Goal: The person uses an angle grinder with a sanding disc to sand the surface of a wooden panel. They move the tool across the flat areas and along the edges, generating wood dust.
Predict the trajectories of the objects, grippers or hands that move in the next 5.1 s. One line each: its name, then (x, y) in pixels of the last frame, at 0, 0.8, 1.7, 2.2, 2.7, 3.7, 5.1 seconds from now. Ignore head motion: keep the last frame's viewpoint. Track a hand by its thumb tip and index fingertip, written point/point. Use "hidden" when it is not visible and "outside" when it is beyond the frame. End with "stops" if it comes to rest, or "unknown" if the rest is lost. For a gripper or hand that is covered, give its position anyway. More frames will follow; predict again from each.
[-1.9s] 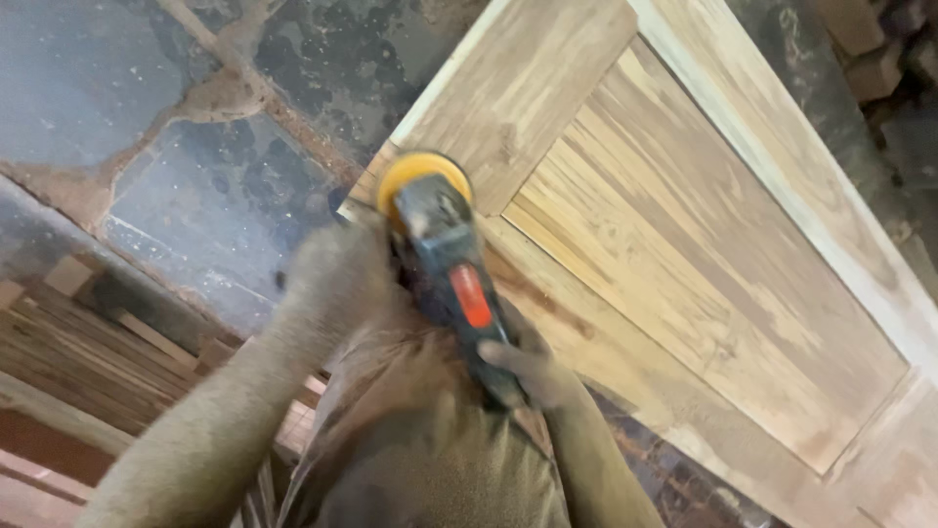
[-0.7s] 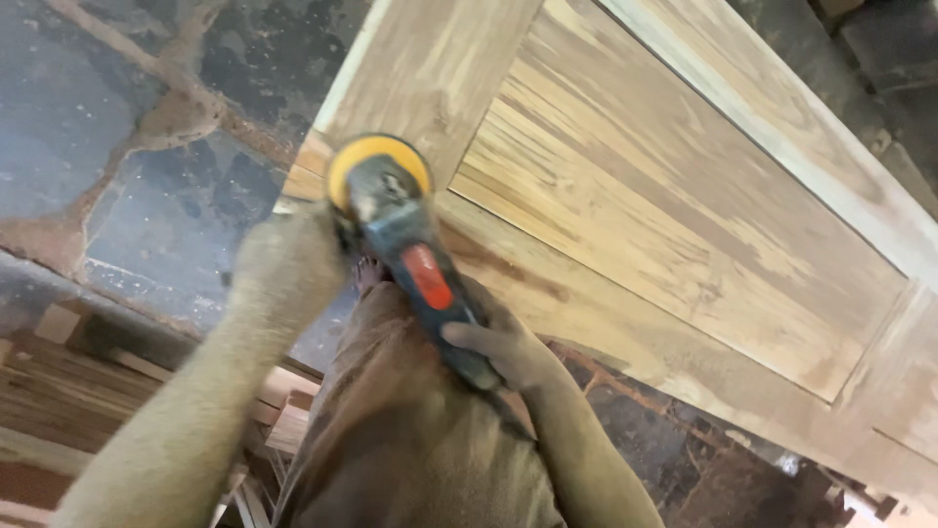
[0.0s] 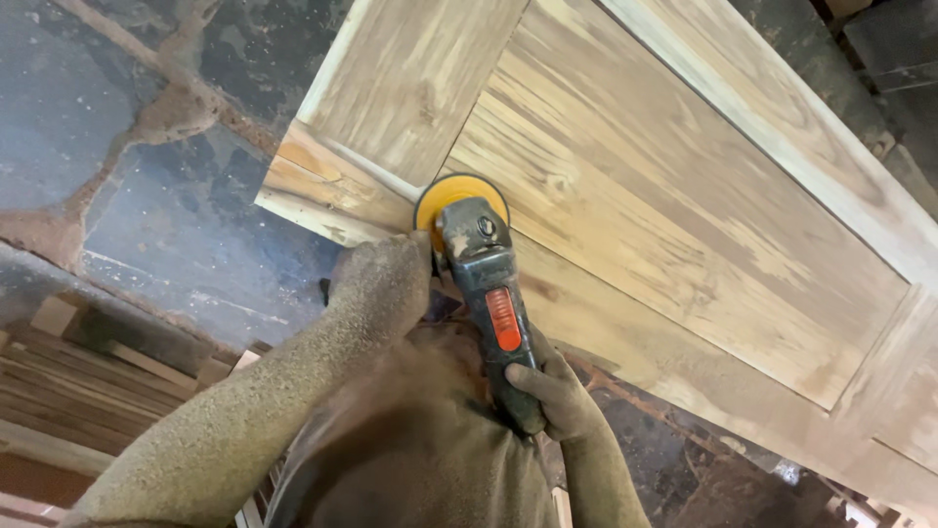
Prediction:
angle grinder with yellow sanding disc: (490, 293) (384, 229) (483, 270) (522, 288) (481, 267) (444, 278) (398, 268)
left hand: (415, 264)/(412, 259) (300, 211)/(293, 205) (410, 243)/(404, 233) (456, 254)/(447, 249) (408, 245)/(403, 239) (359, 260)/(353, 254) (324, 261)/(317, 250)
right hand: (515, 374)/(503, 319) (418, 301)/(408, 252) (508, 342)/(491, 291) (548, 365)/(525, 318) (511, 341)/(491, 302) (473, 348)/(462, 307) (442, 341)/(430, 288)

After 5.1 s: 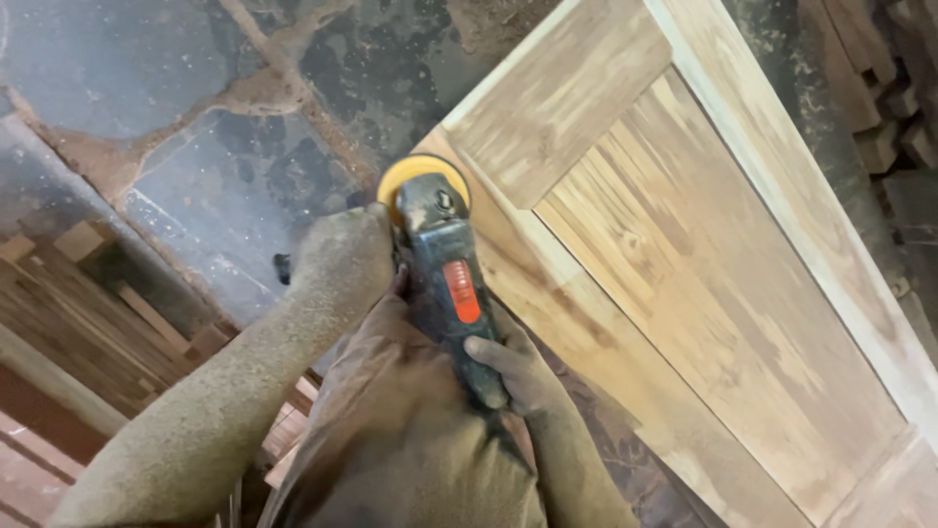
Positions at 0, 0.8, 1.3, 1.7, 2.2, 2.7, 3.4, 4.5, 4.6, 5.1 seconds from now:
angle grinder with yellow sanding disc: (448, 271) (430, 256) (500, 325) (527, 353) (548, 378) (452, 235) (480, 275) (535, 347) (542, 354) (528, 318)
left hand: (383, 244)/(377, 233) (368, 230)/(360, 225) (438, 276)/(431, 281) (466, 316)/(461, 310) (490, 345)/(488, 332) (382, 199)/(371, 193) (416, 240)/(414, 227) (486, 305)/(481, 297) (497, 312)/(490, 305) (477, 274)/(471, 271)
right hand: (474, 349)/(466, 300) (458, 342)/(452, 293) (519, 402)/(502, 347) (549, 426)/(528, 369) (562, 449)/(537, 409) (476, 306)/(457, 259) (498, 344)/(481, 302) (546, 414)/(525, 369) (553, 420)/(529, 379) (539, 385)/(521, 342)

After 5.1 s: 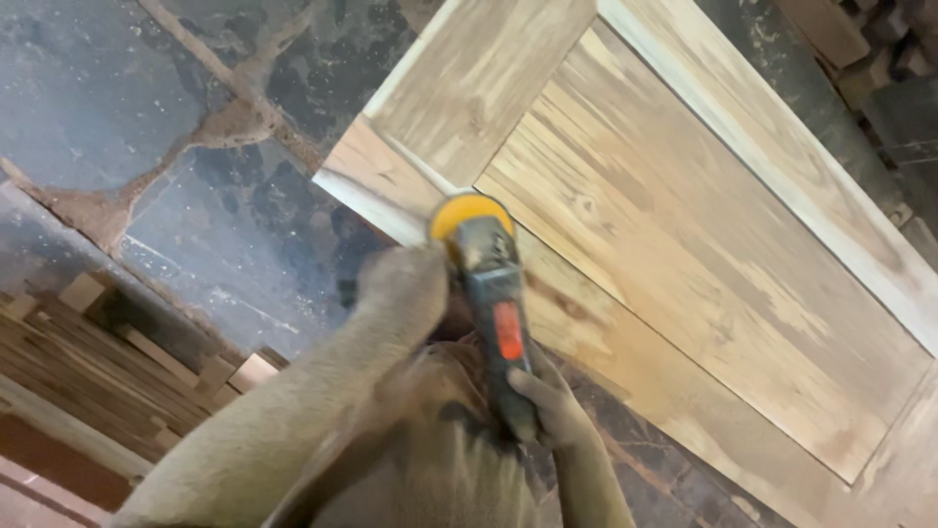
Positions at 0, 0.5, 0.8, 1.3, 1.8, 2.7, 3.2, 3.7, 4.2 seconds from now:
angle grinder with yellow sanding disc: (497, 308) (407, 200) (422, 237) (487, 286) (545, 314) (573, 347) (644, 398) (554, 318) (413, 217)
left hand: (434, 272)/(430, 270) (340, 172)/(334, 160) (353, 204)/(347, 199) (424, 247)/(419, 238) (489, 278)/(482, 271) (520, 301)/(511, 295) (597, 348)/(585, 345) (501, 276)/(496, 274) (345, 196)/(338, 194)
right hand: (516, 375)/(502, 336) (423, 265)/(417, 235) (439, 301)/(435, 266) (499, 353)/(490, 309) (563, 387)/(543, 344) (586, 416)/(561, 375) (661, 471)/(629, 429) (568, 389)/(547, 361) (446, 281)/(425, 257)

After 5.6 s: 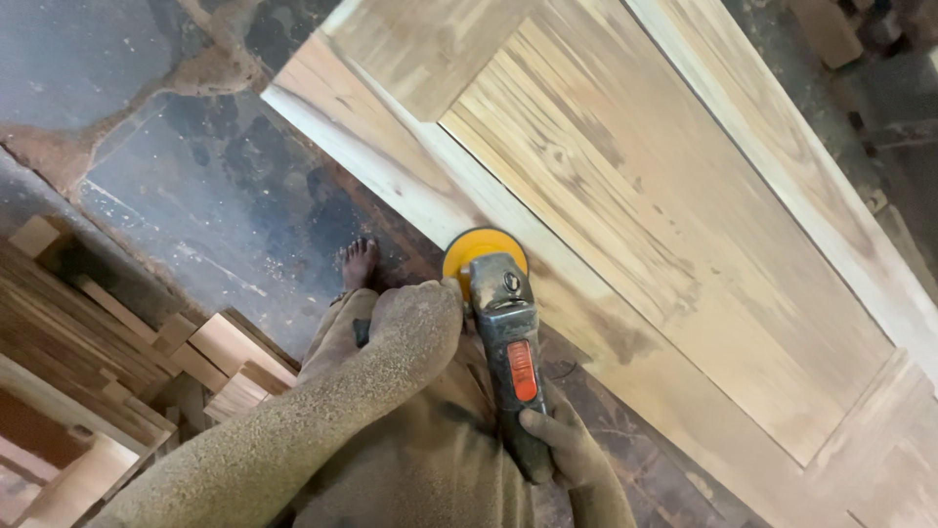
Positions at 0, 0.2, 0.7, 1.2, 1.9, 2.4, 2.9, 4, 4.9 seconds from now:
angle grinder with yellow sanding disc: (510, 346) (524, 361) (577, 404) (417, 248) (418, 205) (468, 261) (512, 314) (598, 382) (645, 411)
left hand: (445, 317)/(442, 306) (462, 329)/(460, 317) (536, 371)/(529, 357) (352, 216)/(340, 214) (349, 157)/(342, 147) (411, 194)/(399, 205) (467, 275)/(452, 265) (557, 347)/(551, 331) (628, 381)/(638, 363)
right hand: (526, 414)/(507, 377) (538, 429)/(519, 401) (579, 473)/(552, 437) (445, 322)/(430, 284) (425, 282)/(421, 250) (471, 341)/(462, 303) (517, 379)/(504, 335) (590, 426)/(578, 390) (626, 435)/(613, 384)

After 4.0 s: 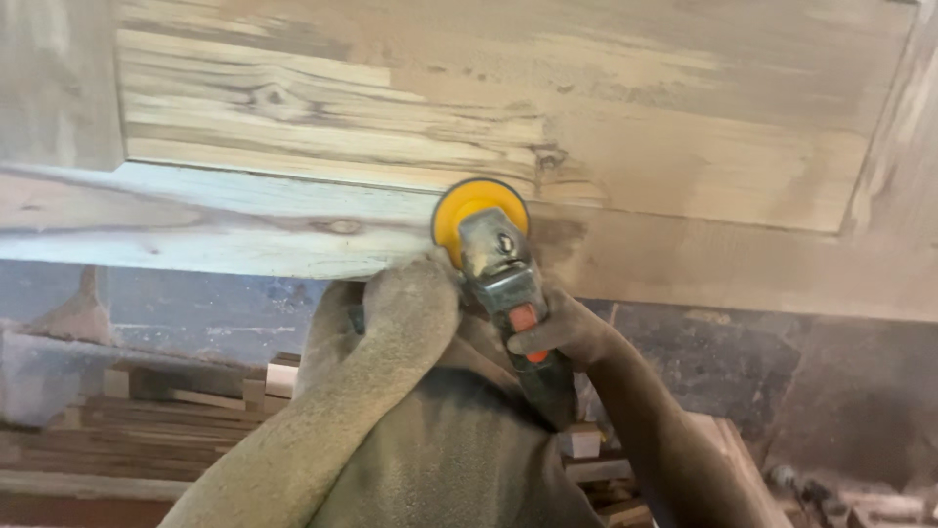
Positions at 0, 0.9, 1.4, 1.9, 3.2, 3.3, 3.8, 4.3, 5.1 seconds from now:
angle grinder with yellow sanding disc: (511, 299) (585, 297) (387, 290) (191, 283) (274, 284) (289, 284) (366, 295) (422, 314) (632, 334)
left hand: (446, 293)/(437, 280) (548, 279)/(549, 253) (317, 257)/(310, 244) (100, 262)/(107, 256) (198, 281)/(193, 276) (210, 281)/(204, 278) (291, 285)/(286, 282) (347, 290)/(343, 286) (581, 289)/(565, 283)
right hand: (522, 348)/(503, 317) (578, 331)/(551, 284) (388, 333)/(370, 311) (200, 326)/(196, 293) (281, 323)/(270, 297) (298, 323)/(288, 298) (374, 338)/(361, 307) (426, 359)/(406, 324) (640, 378)/(614, 337)

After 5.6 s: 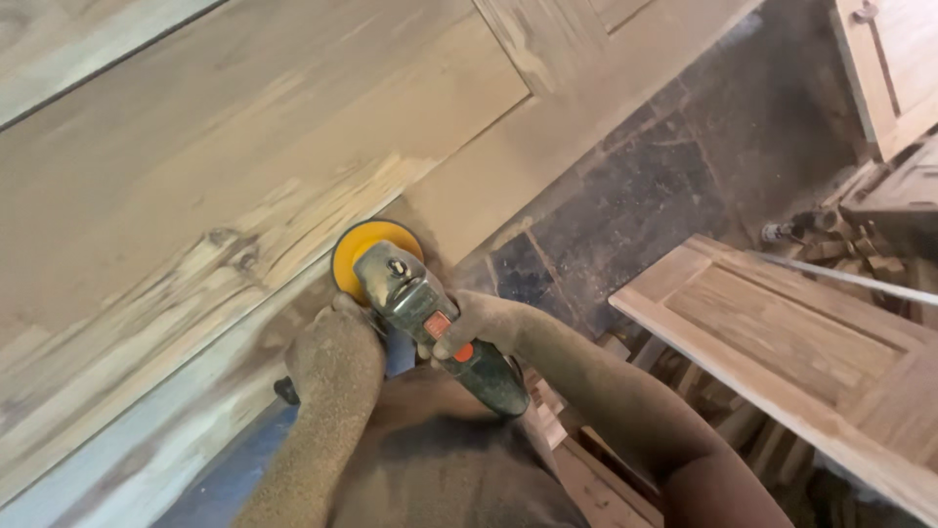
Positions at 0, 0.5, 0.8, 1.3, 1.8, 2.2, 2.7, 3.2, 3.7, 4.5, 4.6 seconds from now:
angle grinder with yellow sanding disc: (427, 315) (376, 340) (382, 326) (408, 306) (449, 290) (508, 247) (459, 265) (426, 310) (525, 266) (398, 327) (381, 330)
left hand: (362, 315)/(347, 320) (316, 356)/(304, 365) (321, 346)/(309, 355) (337, 319)/(327, 327) (377, 297)/(368, 293) (443, 226)/(438, 219) (391, 244)/(382, 247) (378, 324)/(351, 318) (457, 240)/(450, 235) (343, 353)/(331, 353) (323, 365)/(319, 362)
right hand: (442, 355)/(416, 333) (395, 381)/(357, 347) (400, 368)/(374, 348) (431, 343)/(400, 316) (468, 326)/(436, 306) (520, 276)/(486, 259) (468, 300)/(445, 280) (449, 352)/(416, 315) (529, 301)/(506, 273) (433, 382)/(400, 315) (423, 387)/(390, 322)

